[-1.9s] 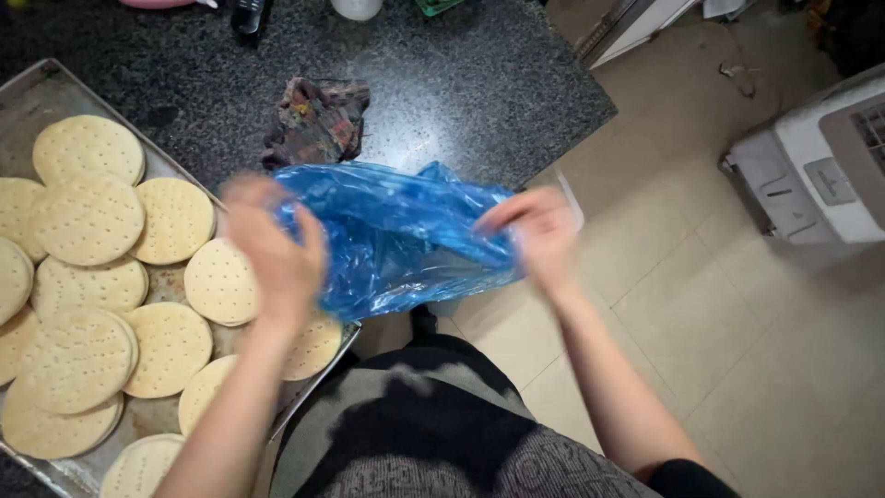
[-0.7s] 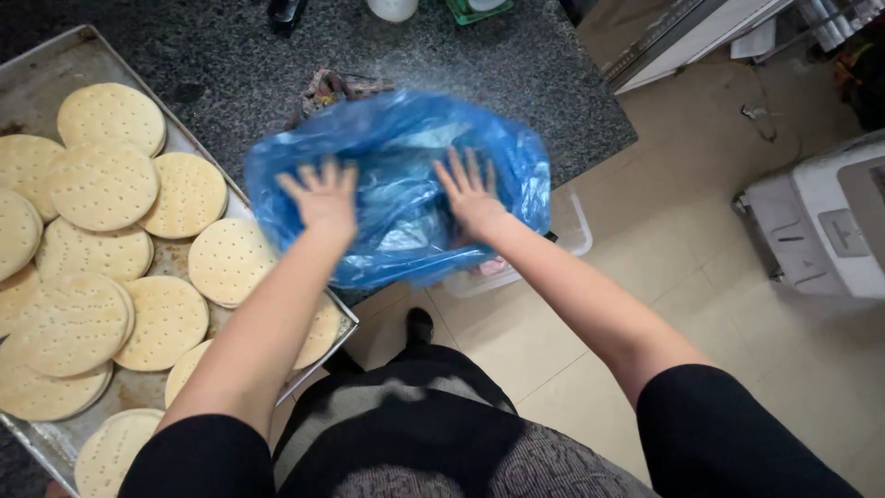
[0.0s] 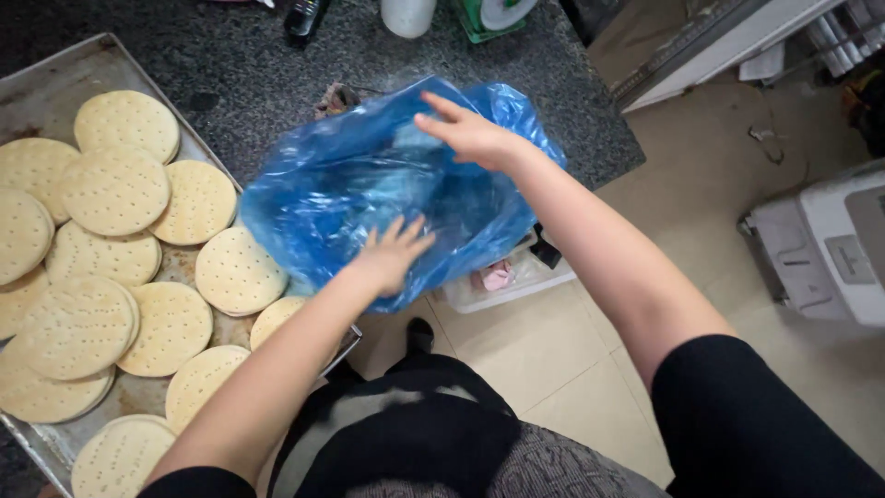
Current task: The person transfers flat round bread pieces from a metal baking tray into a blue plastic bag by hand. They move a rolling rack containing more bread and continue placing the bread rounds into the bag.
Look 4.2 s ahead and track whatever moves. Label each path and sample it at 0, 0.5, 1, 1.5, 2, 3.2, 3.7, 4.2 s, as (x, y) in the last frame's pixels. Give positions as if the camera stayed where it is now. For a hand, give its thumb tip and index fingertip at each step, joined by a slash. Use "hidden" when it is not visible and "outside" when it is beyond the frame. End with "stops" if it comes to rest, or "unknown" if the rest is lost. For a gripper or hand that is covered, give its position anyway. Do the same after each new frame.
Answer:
blue plastic bag: (398, 191) (407, 215) (383, 210) (377, 190) (371, 197) (362, 192) stops
stack of round flatbreads: (281, 325) (281, 325) (281, 325) (281, 325) (281, 325) (281, 325) (270, 340) (231, 369)
stack of round flatbreads: (205, 385) (205, 385) (205, 385) (205, 385) (205, 385) (205, 385) (199, 395) (164, 409)
left hand: (392, 283)/(429, 237) (394, 253)/(399, 221) (345, 237)/(327, 186) (396, 293)/(403, 244) (362, 265)/(356, 201) (95, 419)/(58, 413) (181, 414)/(118, 400) (144, 419)/(130, 401)
right hand: (416, 130)/(422, 104) (426, 194)/(417, 136) (457, 219)/(449, 163) (408, 152)/(405, 94) (423, 213)/(404, 178) (261, 337)/(232, 328) (256, 351)/(251, 297) (230, 388)/(230, 343)

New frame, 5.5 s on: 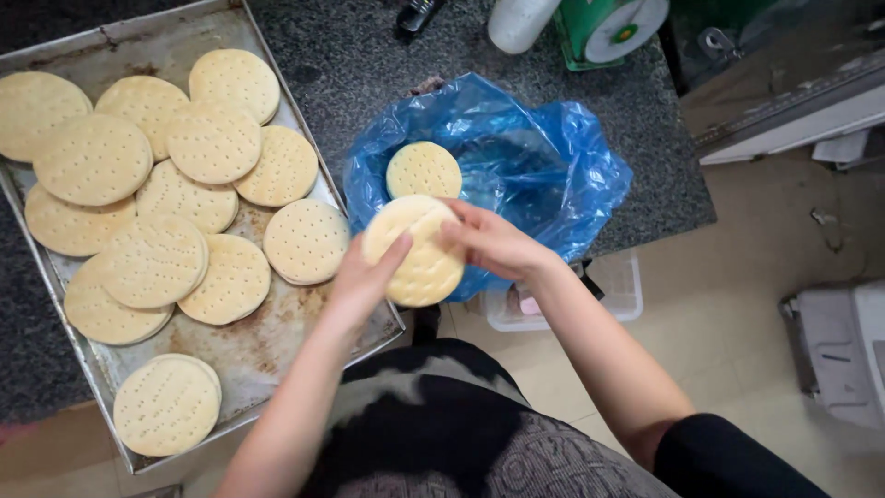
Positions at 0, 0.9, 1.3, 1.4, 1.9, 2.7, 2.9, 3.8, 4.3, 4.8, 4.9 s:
blue plastic bag: (487, 180) (475, 195) (473, 190) (472, 191) (472, 191) (472, 191) (472, 191) (449, 202) (446, 196) (455, 182) (455, 182)
stack of round flatbreads: (415, 250) (433, 253) stops
stack of round flatbreads: (307, 241) (307, 241) (307, 241) (307, 241) (307, 241) (386, 166) (478, 161) (462, 156) (456, 144) stops
left hand: (405, 239)/(392, 231) (386, 280)/(360, 242) (393, 264)/(366, 241) (352, 251)/(334, 242) (149, 286)/(113, 292) (236, 276)/(186, 260) (365, 246)/(329, 217) (360, 249)/(342, 220) (355, 253)/(337, 224) (160, 273)/(129, 270) (137, 274)/(92, 275)
right hand: (448, 211)/(430, 199) (440, 237)/(443, 225) (437, 233)/(440, 203) (432, 237)/(431, 210) (308, 271)/(306, 262) (410, 187)/(415, 173) (496, 162)/(490, 160) (473, 158)/(470, 164) (462, 152)/(472, 154) (460, 195)/(472, 179) (447, 205)/(457, 183)

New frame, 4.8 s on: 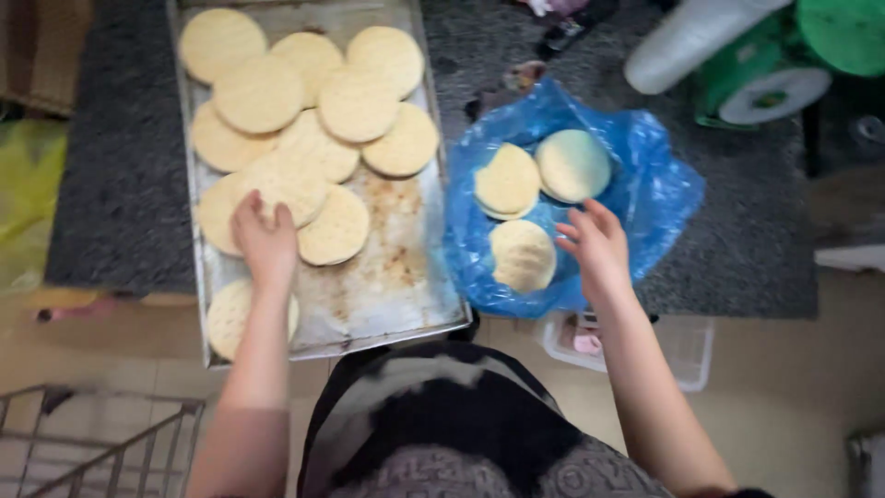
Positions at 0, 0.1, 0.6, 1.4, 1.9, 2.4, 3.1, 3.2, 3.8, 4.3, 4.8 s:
stack of round flatbreads: (283, 188) (276, 191) (302, 186) (596, 231) (589, 233) stops
stack of round flatbreads: (332, 225) (332, 225) (332, 225) (332, 225) (332, 225) (332, 225) (332, 225) (332, 225) (327, 219) (415, 184) (583, 184)
left hand: (287, 204)/(263, 194) (268, 199)/(233, 189) (316, 188)/(280, 174) (494, 247)/(480, 199) (455, 255)/(438, 205) (417, 258)/(403, 233) (402, 259)/(389, 235) (402, 259)/(388, 235) (321, 232)/(318, 230) (397, 213)/(379, 202) (515, 209)/(465, 178)
right hand: (575, 211)/(587, 200) (564, 217)/(577, 199) (455, 231)/(459, 210) (617, 235)/(607, 228) (598, 237)/(629, 236) (493, 202)/(519, 143) (489, 205)/(506, 147) (486, 199)/(504, 148) (533, 185)/(551, 164) (479, 206)/(494, 172) (607, 202)/(609, 192)

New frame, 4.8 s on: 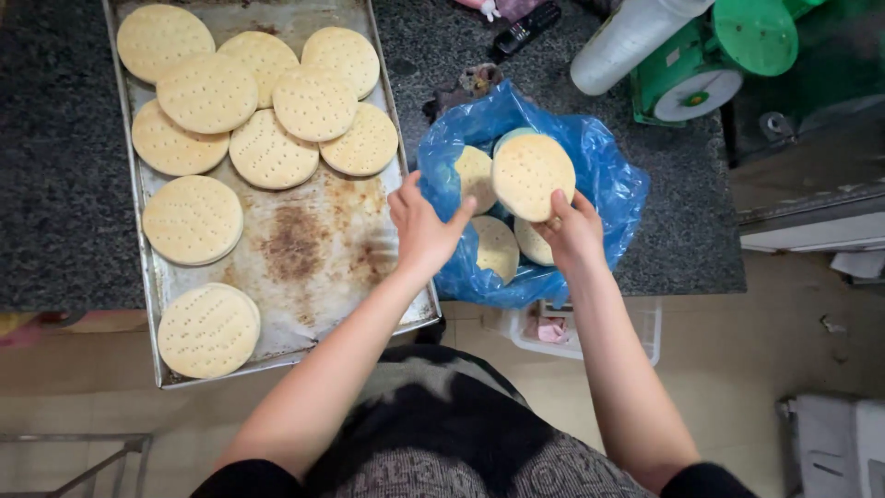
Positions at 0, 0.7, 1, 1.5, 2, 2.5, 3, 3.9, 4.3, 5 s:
stack of round flatbreads: (532, 176) (467, 175) stops
stack of round flatbreads: (209, 331) (209, 331) (209, 331) (208, 334) (245, 279) (435, 215) (535, 182) (532, 158) stops
stack of round flatbreads: (192, 220) (192, 220) (192, 220) (192, 220) (192, 220) (192, 220) (192, 220) (188, 223) (183, 213) (542, 227)
left hand: (471, 203)/(420, 175) (433, 206)/(417, 186) (370, 203)/(363, 191) (223, 325)/(153, 297) (265, 282)/(209, 252) (423, 208)/(398, 173) (442, 228)/(430, 204) (230, 242)/(223, 241) (194, 217)/(196, 221) (464, 252)/(415, 227)
right hand: (556, 191)/(557, 182) (485, 177)/(496, 172) (494, 174)/(508, 168) (407, 204)/(406, 187) (341, 276)/(338, 244) (471, 217)/(484, 186) (558, 182)/(544, 182) (538, 186)/(557, 179) (477, 201)/(491, 179) (561, 220)/(572, 201)

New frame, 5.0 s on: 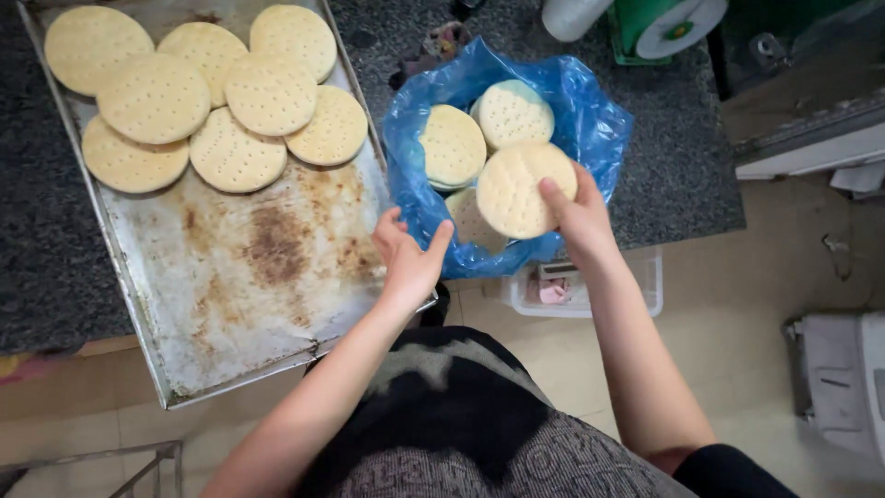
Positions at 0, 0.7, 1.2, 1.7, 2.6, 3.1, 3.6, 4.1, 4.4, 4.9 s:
stack of round flatbreads: (526, 190) (472, 224) (468, 218) stops
stack of round flatbreads: (271, 94) (271, 94) (271, 94) (262, 92) (554, 182) (551, 174) (543, 184) (519, 173) stops
stack of round flatbreads: (153, 98) (153, 98) (153, 98) (153, 98) (153, 98) (153, 98) (153, 98) (132, 91) (156, 96) (357, 75)
left hand: (449, 227)/(397, 209) (439, 255)/(436, 244) (352, 192)/(354, 193) (265, 89)/(217, 113) (543, 168)/(519, 150) (558, 201)/(567, 186) (548, 210)/(566, 178) (157, 107)/(119, 116) (148, 101)/(135, 129) (337, 97)/(300, 72)
right hand: (544, 180)/(554, 158) (481, 211)/(499, 195) (447, 250)/(487, 198) (500, 225)/(534, 190) (627, 214)/(657, 192) (634, 217)/(650, 198) (637, 215)/(650, 195) (529, 153)/(532, 142) (477, 166)/(476, 157) (479, 150)/(482, 131)

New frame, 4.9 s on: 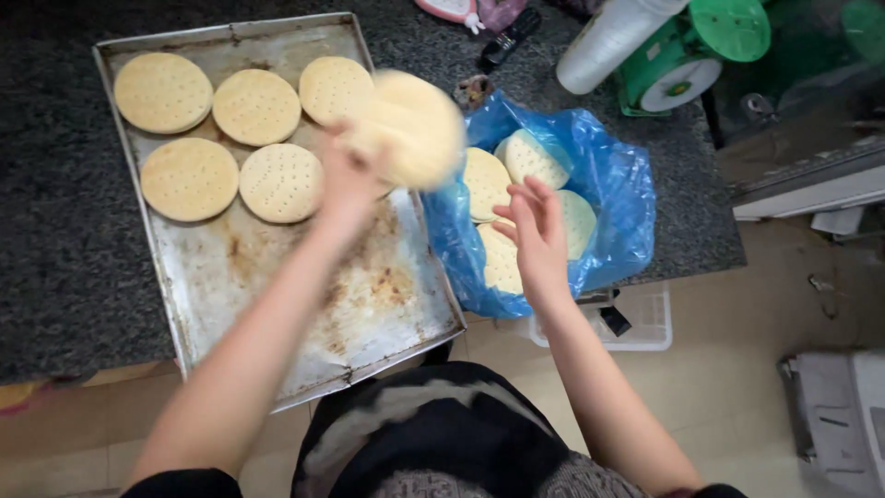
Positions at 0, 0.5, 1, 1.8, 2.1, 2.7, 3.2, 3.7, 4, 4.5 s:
stack of round flatbreads: (405, 130) (499, 187) (468, 185) stops
stack of round flatbreads: (282, 183) (282, 183) (282, 183) (282, 183) (262, 183) (444, 195) (511, 168) (532, 159) (531, 159) (524, 158)
left hand: (385, 148)/(351, 125) (457, 209)/(424, 185) (423, 213)/(419, 191) (335, 197)/(322, 188) (247, 193)/(219, 212) (408, 201)/(397, 175) (442, 219)/(420, 187) (482, 247)/(478, 211) (498, 226)/(509, 187) (480, 213)/(498, 181)
right hand: (518, 202)/(520, 185) (517, 178)/(528, 166) (500, 166)/(510, 158) (527, 186)/(544, 149) (516, 211)/(526, 175) (492, 195)/(495, 166) (548, 166)/(550, 152) (560, 149)/(563, 142) (558, 152)/(563, 148) (550, 155)/(549, 150)

